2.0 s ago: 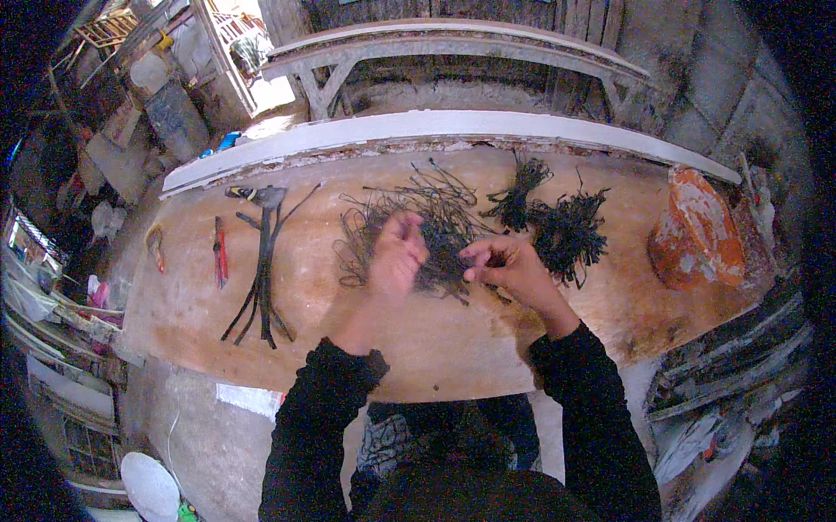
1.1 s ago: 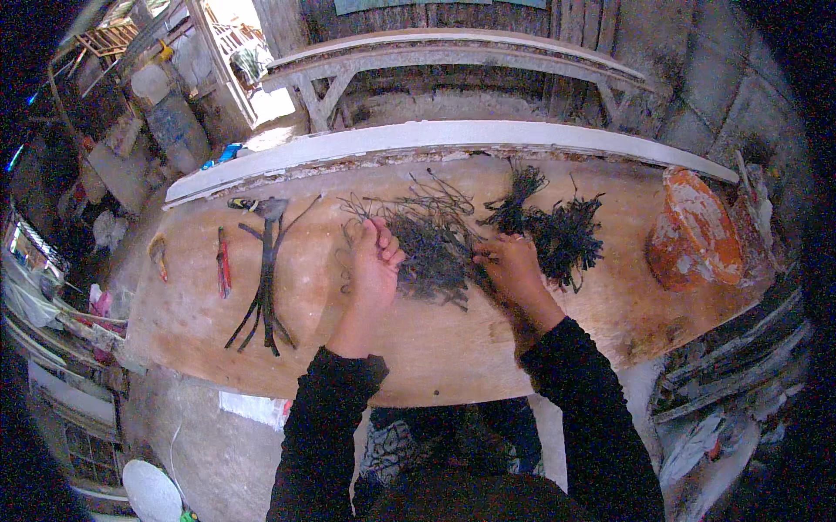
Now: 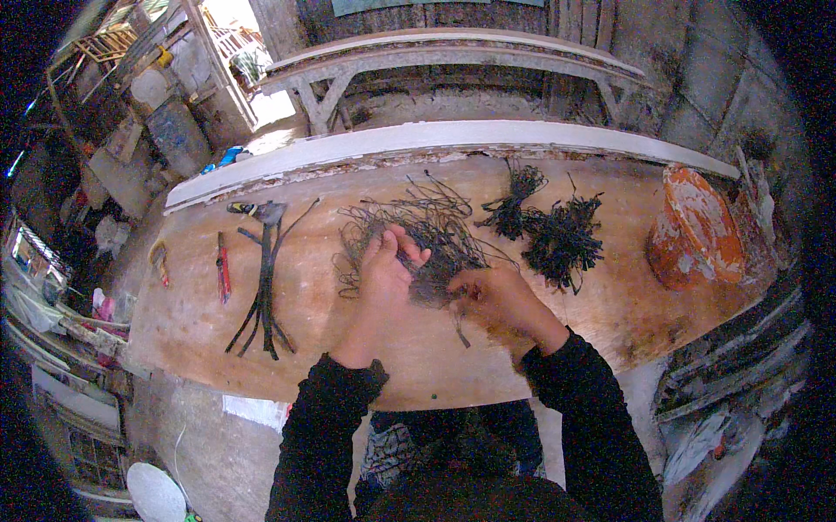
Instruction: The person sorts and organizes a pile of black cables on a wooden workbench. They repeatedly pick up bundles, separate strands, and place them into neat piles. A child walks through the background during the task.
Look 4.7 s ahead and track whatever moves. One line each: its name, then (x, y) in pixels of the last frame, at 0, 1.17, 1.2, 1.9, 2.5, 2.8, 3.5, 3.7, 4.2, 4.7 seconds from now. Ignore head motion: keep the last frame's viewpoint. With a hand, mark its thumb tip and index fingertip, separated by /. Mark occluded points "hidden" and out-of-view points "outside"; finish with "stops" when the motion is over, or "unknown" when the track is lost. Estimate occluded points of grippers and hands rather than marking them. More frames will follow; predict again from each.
bunch of thin black looped cables: (387, 241) (391, 248) (389, 248) (389, 237) (405, 244) (392, 236) (389, 235) (405, 245) (391, 237) (353, 223)
left hand: (387, 232)/(400, 232) (391, 237)/(409, 242) (387, 237)/(407, 241) (408, 243)/(385, 218) (434, 253)/(443, 240) (405, 236)/(420, 229) (411, 241)/(414, 226) (433, 249)/(434, 238) (405, 240)/(402, 218) (371, 228)/(372, 209)
right hand: (456, 303)/(455, 290) (471, 270)/(466, 259) (472, 271)/(465, 260) (467, 271)/(465, 268) (447, 301)/(445, 292) (483, 249)/(484, 242) (486, 255)/(486, 252) (456, 284)/(456, 284) (472, 272)/(480, 260) (486, 246)/(488, 244)

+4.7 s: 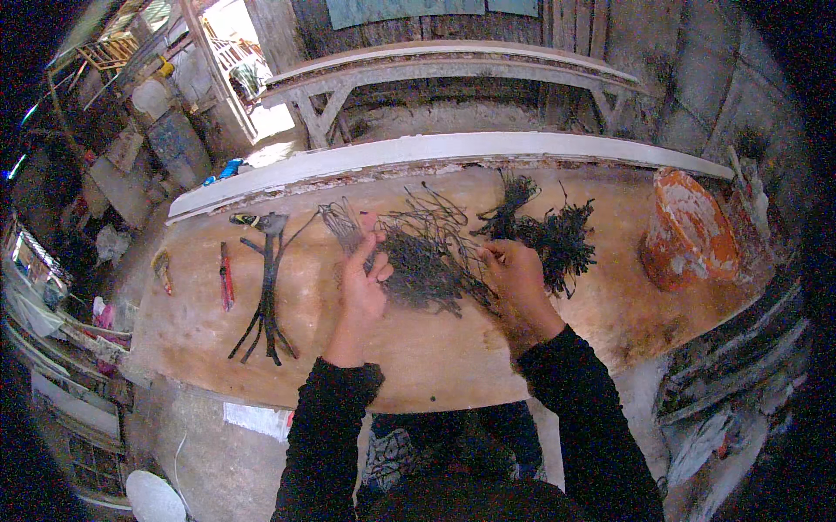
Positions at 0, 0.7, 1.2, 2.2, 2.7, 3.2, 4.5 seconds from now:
bunch of thin black looped cables: (353, 232) (393, 248) (379, 238) (391, 244) (387, 245) (399, 252) (406, 257)
left hand: (369, 237)/(371, 220) (408, 250)/(421, 260) (382, 239)/(405, 237) (407, 248)/(420, 242) (389, 243)/(406, 246) (433, 268)/(432, 247) (437, 261)/(446, 266)
right hand: (480, 253)/(483, 251) (453, 283)/(453, 276) (471, 274)/(480, 268) (469, 261)/(471, 267) (448, 287)/(449, 282) (448, 290)/(450, 289) (449, 293)/(449, 292)

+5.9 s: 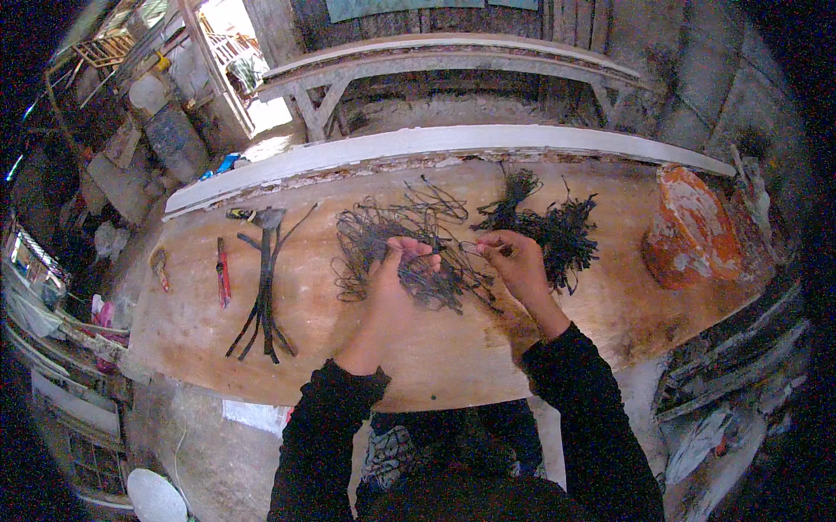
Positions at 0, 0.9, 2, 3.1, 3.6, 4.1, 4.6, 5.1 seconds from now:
bunch of thin black looped cables: (385, 245) (411, 260) (364, 231) (398, 249) (399, 248) (382, 241) (400, 252) (375, 236)
left hand: (394, 239)/(412, 246) (475, 300)/(469, 268) (386, 228)/(398, 223) (431, 261)/(434, 247) (426, 256)/(433, 258) (396, 240)/(413, 249) (427, 253)/(443, 268) (386, 236)/(403, 240)
right hand: (479, 252)/(481, 242) (457, 276)/(469, 268) (467, 255)/(468, 254) (435, 265)/(438, 260) (437, 265)/(442, 263) (452, 247)/(462, 244) (434, 274)/(439, 271) (464, 238)/(480, 220)

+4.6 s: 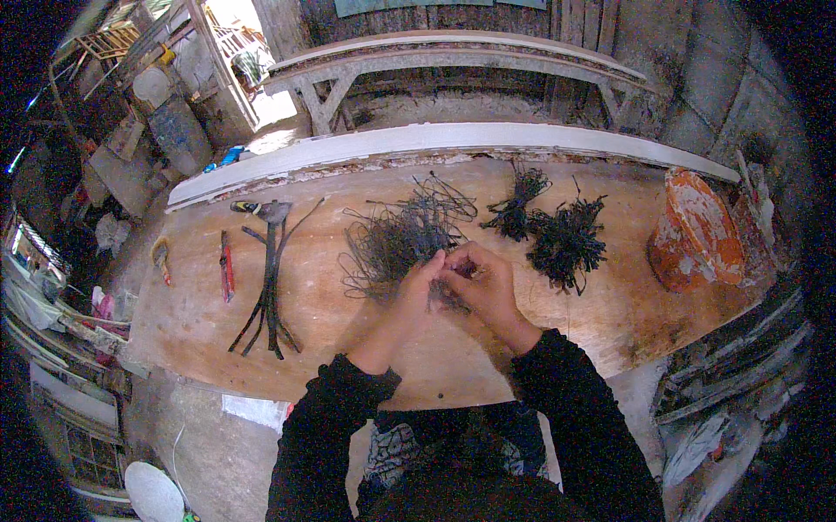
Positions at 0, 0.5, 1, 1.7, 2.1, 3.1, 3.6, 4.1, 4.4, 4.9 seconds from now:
bunch of thin black looped cables: (410, 248) (385, 232) (386, 238) (368, 226) (392, 232) (367, 231) (368, 230) (390, 236) (375, 232) (391, 236)
left hand: (437, 250)/(452, 266) (396, 232)/(413, 236) (398, 236)/(408, 249) (386, 229)/(395, 225) (410, 233)/(424, 235) (370, 223)/(386, 233) (379, 230)/(395, 238) (404, 235)/(418, 252) (385, 228)/(403, 240) (404, 235)/(422, 245)
right hand: (444, 271)/(449, 268) (476, 235)/(492, 218) (435, 272)/(435, 265) (475, 248)/(481, 244) (489, 225)/(488, 229) (445, 273)/(448, 270) (485, 225)/(488, 224) (452, 260)/(448, 257) (490, 265)/(492, 253) (487, 240)/(491, 236)

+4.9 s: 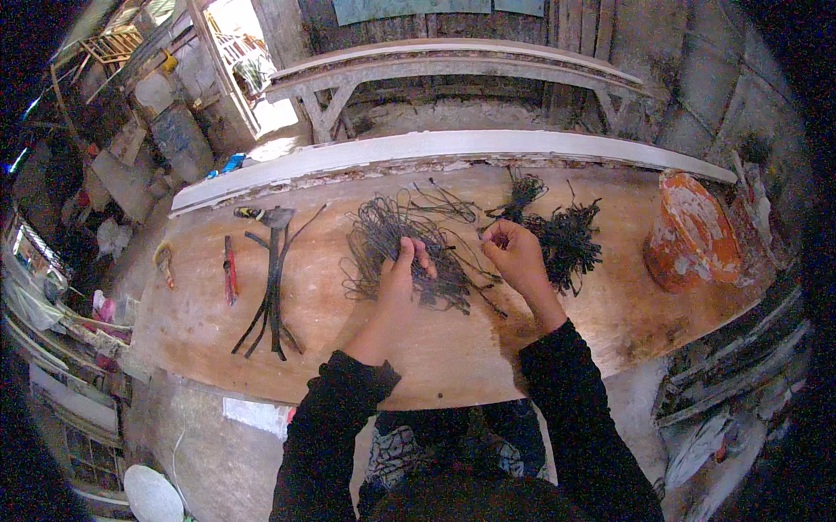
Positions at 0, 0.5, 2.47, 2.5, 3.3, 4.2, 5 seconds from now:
bunch of thin black looped cables: (391, 240) (398, 243) (335, 246) (334, 246) (369, 244) (367, 242) (387, 249)
left hand: (404, 239)/(421, 249) (418, 244)/(424, 247) (345, 242)/(364, 244) (342, 242)/(361, 245) (372, 258)/(396, 242) (376, 245)/(389, 246) (410, 258)/(417, 249)
right hand: (484, 244)/(488, 240) (440, 294)/(439, 287) (443, 286)/(443, 278) (445, 283)/(445, 276) (465, 247)/(466, 249) (441, 276)/(441, 271) (430, 283)/(430, 281)

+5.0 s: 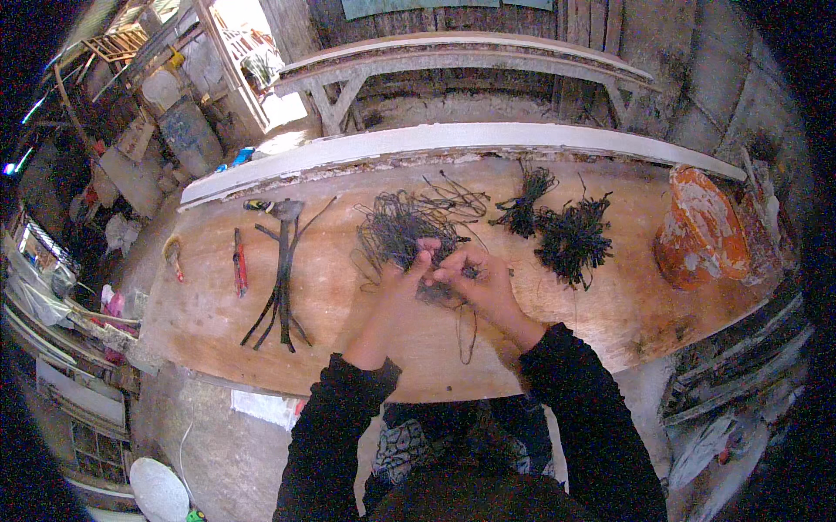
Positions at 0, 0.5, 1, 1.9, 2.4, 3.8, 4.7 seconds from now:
bunch of thin black looped cables: (398, 240) (338, 230) (365, 233) (307, 234) (321, 236) (323, 239) (400, 241)
left hand: (422, 250)/(429, 241) (338, 230)/(361, 238) (381, 237)/(396, 250) (311, 230)/(334, 237) (330, 231)/(349, 229) (329, 232)/(344, 235) (422, 247)/(430, 250)
right hand: (442, 275)/(441, 272) (477, 285)/(462, 277) (468, 256)/(478, 255) (438, 306)/(435, 300) (455, 257)/(457, 260) (443, 279)/(442, 272) (438, 278)/(437, 270)

